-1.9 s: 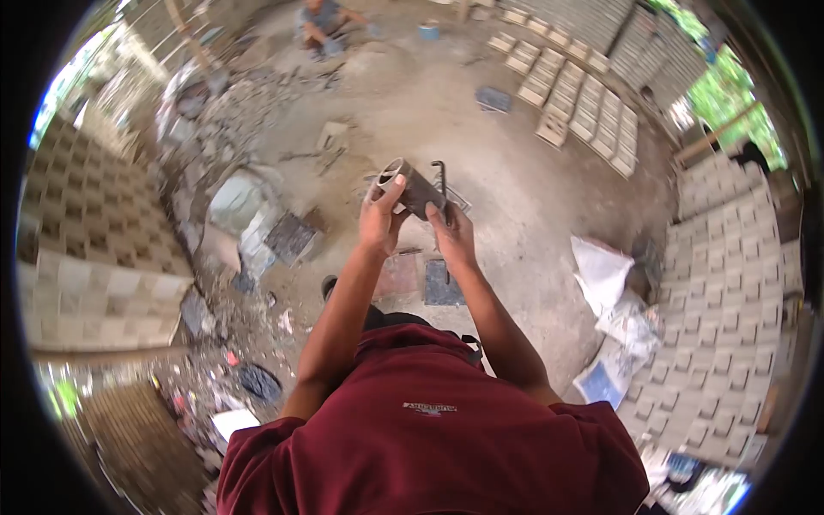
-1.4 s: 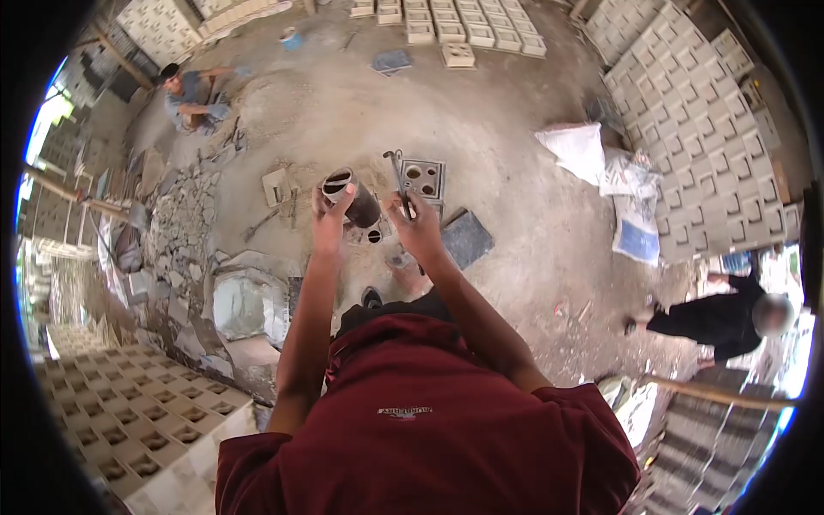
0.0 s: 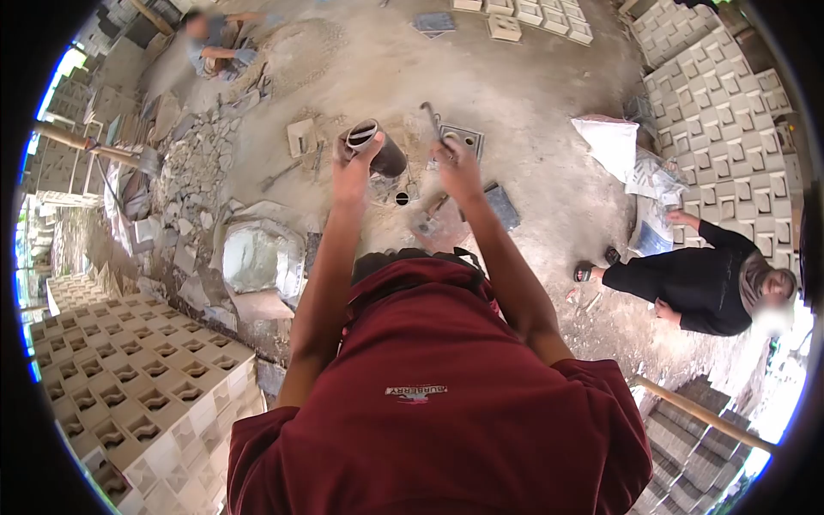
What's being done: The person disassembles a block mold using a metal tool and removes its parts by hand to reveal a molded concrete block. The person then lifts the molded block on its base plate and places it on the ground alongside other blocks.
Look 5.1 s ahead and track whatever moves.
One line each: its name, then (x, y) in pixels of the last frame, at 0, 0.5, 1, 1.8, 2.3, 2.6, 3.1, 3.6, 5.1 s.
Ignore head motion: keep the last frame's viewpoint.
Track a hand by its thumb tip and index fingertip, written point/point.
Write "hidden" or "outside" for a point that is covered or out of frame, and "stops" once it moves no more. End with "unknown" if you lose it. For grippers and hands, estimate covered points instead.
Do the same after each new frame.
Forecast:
large metal tube insert: (376, 148) (365, 147) (367, 144) (374, 171) stops
hooked metal rod: (435, 131) (468, 171) (405, 170) (422, 175) (444, 154) (445, 156) (445, 159) (445, 161) (445, 152)
left hand: (379, 136)/(366, 129) (372, 133)/(358, 133) (372, 142)/(360, 130) (377, 171)/(371, 160) (425, 157)/(421, 145) (438, 153)/(433, 136) (436, 156)/(434, 138) (444, 160)/(441, 133) (441, 138)/(434, 143)
right hand: (434, 146)/(436, 150) (462, 151)/(454, 157) (404, 159)/(402, 166) (420, 173)/(424, 174) (443, 158)/(446, 155) (442, 162)/(446, 159) (443, 164)/(446, 162) (444, 156)/(442, 158) (445, 152)/(447, 158)

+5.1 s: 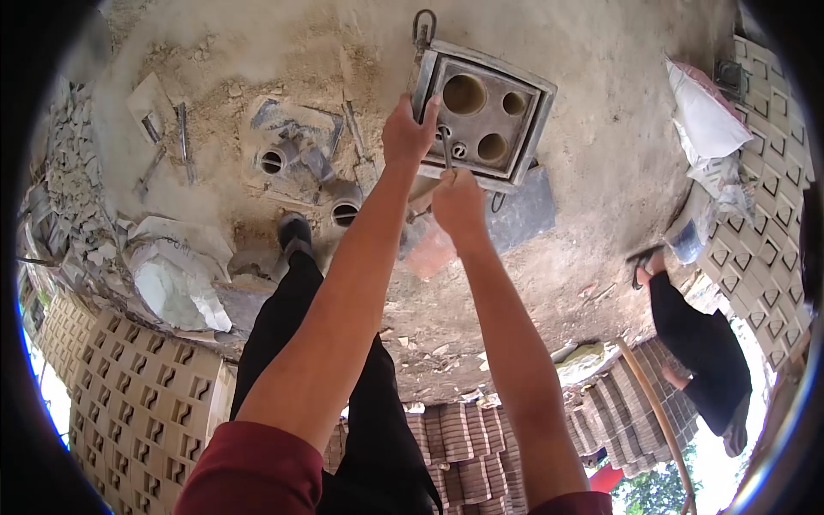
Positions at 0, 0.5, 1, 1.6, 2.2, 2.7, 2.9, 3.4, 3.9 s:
hooked metal rod: (448, 160) (437, 191) (443, 207) (363, 296) (419, 227) (452, 190) (452, 187) (453, 183) (439, 187)
small metal tube insert: (443, 133) (443, 133) (451, 146) (362, 225) (346, 173) (292, 122) stops
left hand: (438, 98)/(415, 102) (438, 99)/(415, 108) (433, 98)/(414, 102) (353, 191)/(359, 200) (331, 160)/(336, 162) (299, 133)/(276, 119) (338, 141)/(321, 118) (401, 150)/(397, 119) (421, 162)/(412, 139)
right hand: (448, 167)/(451, 177) (437, 169)/(422, 188) (440, 194)/(424, 208) (359, 327)/(361, 328) (396, 248)/(391, 251) (435, 203)/(429, 206) (435, 200)/(429, 204) (443, 205)/(447, 205) (427, 212)/(426, 215)

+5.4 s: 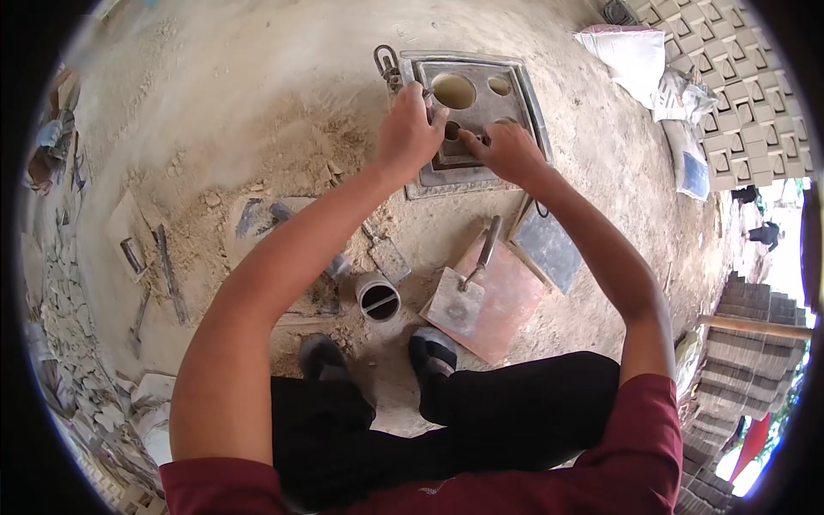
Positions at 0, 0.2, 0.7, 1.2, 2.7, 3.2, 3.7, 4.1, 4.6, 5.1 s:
hooked metal rod: (429, 106) (430, 105) (426, 106) (429, 107) (405, 107) (305, 219) (351, 232) (349, 250) stops
thin metal tube insert: (474, 138) (475, 137) (476, 143) (484, 138) (504, 157) (342, 189) (368, 213) (353, 233) stops
left hand: (446, 108)/(425, 97) (443, 110)/(425, 99) (439, 106)/(424, 99) (438, 110)/(423, 101) (429, 107)/(407, 109) (278, 170)/(291, 181) (310, 173)/(303, 176) (435, 111)/(424, 97) (430, 95)/(407, 88) (422, 91)/(405, 96)
right hand: (461, 136)/(492, 143) (465, 139)/(495, 148) (465, 136)/(494, 146) (473, 141)/(503, 150) (507, 144)/(525, 156) (350, 199)/(358, 227) (346, 226)/(344, 205) (524, 123)/(528, 117) (542, 129)/(541, 147) (544, 130)/(544, 142)

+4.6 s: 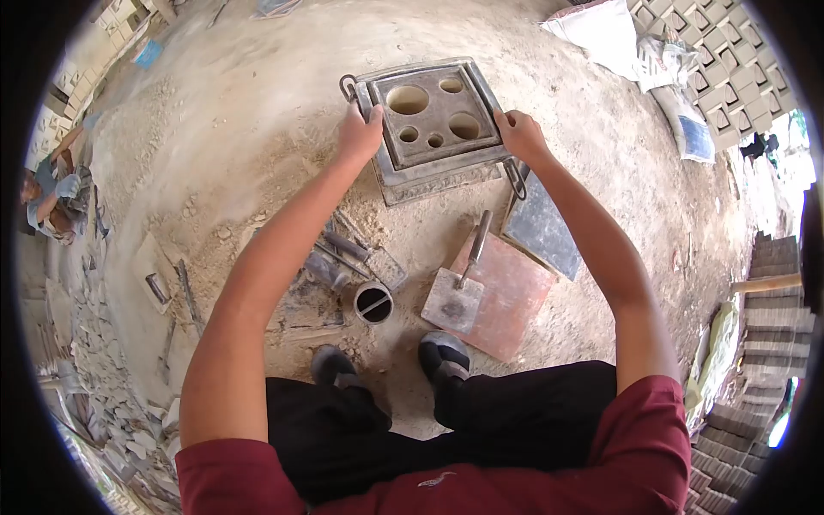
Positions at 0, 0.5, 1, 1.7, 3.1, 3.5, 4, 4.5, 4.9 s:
flat-headed metal tamper: (369, 250) (369, 250) (369, 250) (369, 250) (362, 242) (351, 258) (441, 121) (467, 63) (464, 51)
left hand: (381, 107)/(365, 106) (376, 105)/(365, 114) (379, 105)/(372, 117) (371, 123)/(362, 139) (322, 247)/(316, 234) (341, 269)/(336, 251) (392, 185)/(378, 200) (453, 119)/(446, 122) (393, 112)/(357, 115)
right hand: (496, 113)/(503, 131) (498, 113)/(505, 126) (491, 106)/(508, 130) (439, 174)/(443, 163) (355, 240)/(365, 235) (358, 266)/(371, 260) (522, 65)/(522, 31) (449, 6)/(449, 36) outside

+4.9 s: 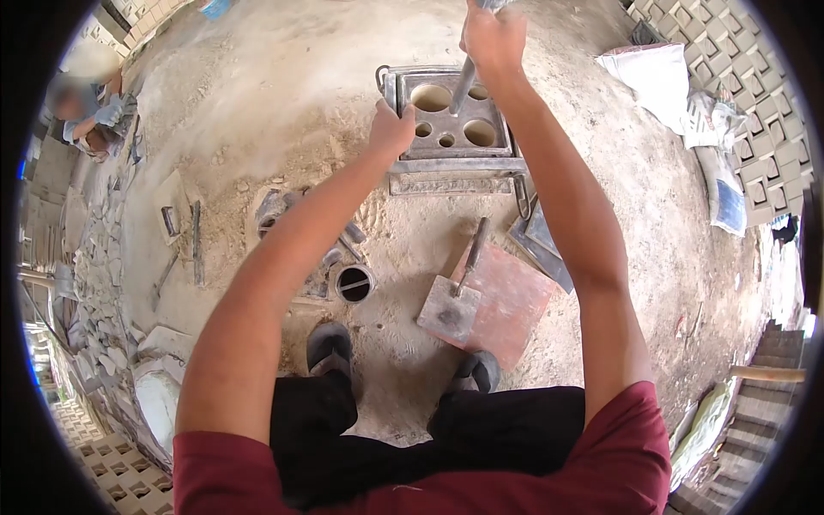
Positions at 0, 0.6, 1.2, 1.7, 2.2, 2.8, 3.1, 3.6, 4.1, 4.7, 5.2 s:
flat-headed metal tamper: (476, 54) (479, 53) (474, 46) (481, 38) (479, 39) (377, 241) (391, 232) (399, 225) (422, 242) stops
left hand: (413, 107)/(382, 103) (410, 108)/(384, 101) (408, 110)/(384, 104) (408, 106)/(387, 101) (409, 109)/(389, 104) (335, 181)/(343, 186) (351, 194)/(348, 181) (360, 181)/(357, 178) (458, 129)/(449, 100) (479, 170)/(491, 138) (480, 170)/(491, 138)
right hand: outside (479, 18)/(471, 32) (466, 21)/(459, 39) (471, 5)/(469, 29) (459, 19)/(453, 34) (359, 238)/(372, 237) (370, 231)/(381, 227) (392, 225)/(396, 217) (545, 157)/(544, 166) (527, 181)/(508, 199) (526, 175)/(516, 196)

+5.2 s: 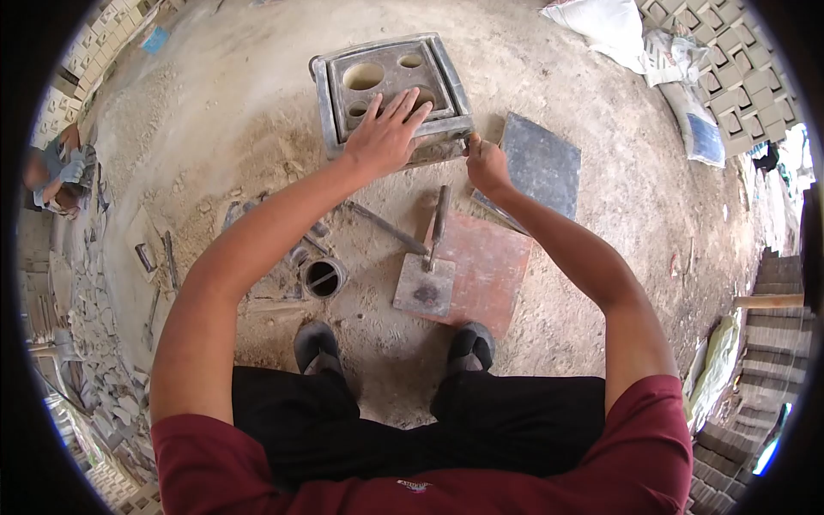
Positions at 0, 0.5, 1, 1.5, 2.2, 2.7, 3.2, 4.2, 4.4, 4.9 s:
right hand: (474, 133)/(469, 157) (478, 133)/(465, 154) (455, 148)/(456, 160) (468, 149)/(461, 157) (479, 141)/(474, 163) (469, 156)/(481, 152) (469, 146)/(469, 159) (474, 146)/(471, 160) (480, 142)/(478, 164) (471, 157)/(487, 156)

